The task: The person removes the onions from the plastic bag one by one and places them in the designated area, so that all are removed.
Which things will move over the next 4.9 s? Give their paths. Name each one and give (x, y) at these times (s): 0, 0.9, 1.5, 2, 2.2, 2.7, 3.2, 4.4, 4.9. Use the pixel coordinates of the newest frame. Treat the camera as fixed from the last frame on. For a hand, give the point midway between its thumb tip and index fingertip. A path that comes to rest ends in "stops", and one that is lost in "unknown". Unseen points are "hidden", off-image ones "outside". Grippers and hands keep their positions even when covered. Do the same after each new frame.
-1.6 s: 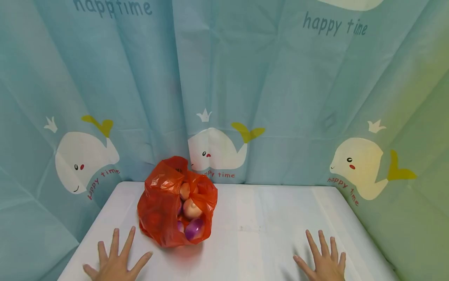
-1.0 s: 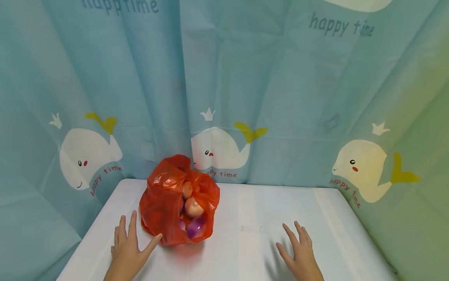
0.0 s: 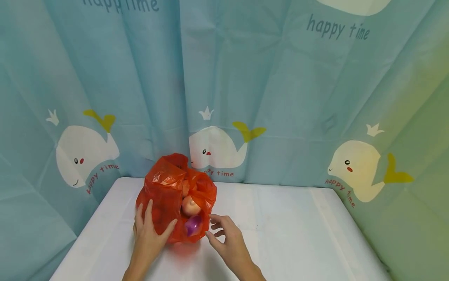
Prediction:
left hand: (162, 212) (169, 212) (161, 213) (161, 212) (160, 215) (157, 220) (160, 222) (161, 228) (161, 228)
right hand: (206, 226) (191, 217) (185, 213) (185, 221) (183, 218) (183, 209) (186, 207) (191, 203) unknown

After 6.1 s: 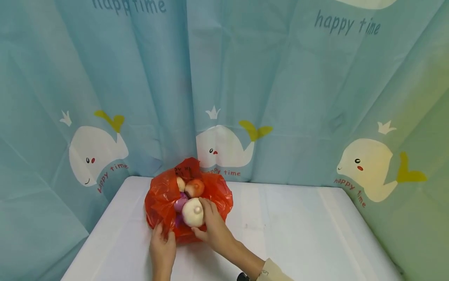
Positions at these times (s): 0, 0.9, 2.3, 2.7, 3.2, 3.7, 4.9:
white and purple onion: (194, 212) (217, 250) (240, 215) stops
right hand: (194, 213) (218, 254) (242, 217) (239, 216) (239, 217) (240, 217) (232, 194)

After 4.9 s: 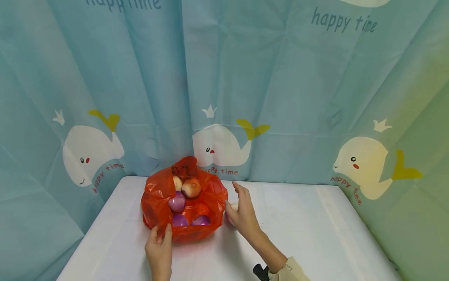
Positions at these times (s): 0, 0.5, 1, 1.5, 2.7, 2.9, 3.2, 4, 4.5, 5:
white and purple onion: (201, 222) (201, 222) (201, 222) (201, 222) (196, 221) (196, 216) (194, 213) (192, 210) (203, 209) (220, 209)
right hand: (229, 193) (203, 198) (187, 211) (195, 213) (194, 223) (194, 222) (192, 214) (189, 209) (206, 201) (221, 207)

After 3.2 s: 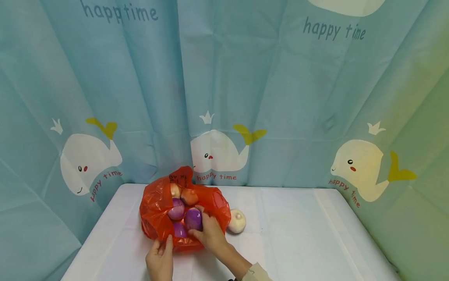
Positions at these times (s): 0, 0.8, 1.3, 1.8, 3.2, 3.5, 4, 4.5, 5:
white and purple onion: (194, 219) (191, 216) (202, 215) (219, 215) (257, 220) stops
right hand: (192, 221) (188, 216) (205, 207) (220, 212) (259, 221) stops

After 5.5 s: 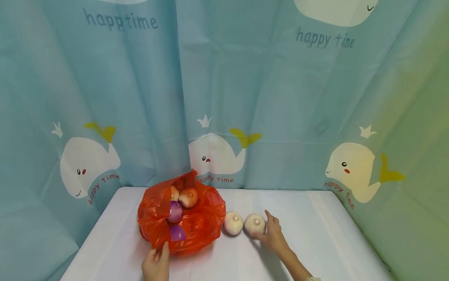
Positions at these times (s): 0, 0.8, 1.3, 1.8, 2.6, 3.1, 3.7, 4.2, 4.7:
white and purple onion: (177, 233) (177, 233) (177, 233) (177, 233) (177, 233) (177, 233) (178, 232) (181, 225) (183, 225)
right hand: (260, 224) (242, 212) (213, 219) (190, 227) (182, 227) (177, 233) (176, 235) (181, 226) (182, 225)

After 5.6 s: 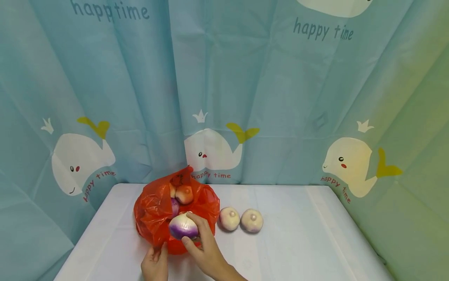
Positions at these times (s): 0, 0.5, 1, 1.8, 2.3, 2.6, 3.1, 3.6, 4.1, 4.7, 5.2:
white and purple onion: (184, 227) (187, 232) (197, 237) (225, 221) (243, 215) (253, 214) (270, 216) (275, 217) (275, 220) stops
right hand: (184, 228) (189, 233) (197, 237) (227, 224) (245, 218) (256, 216) (273, 219) (278, 219) (279, 223) stops

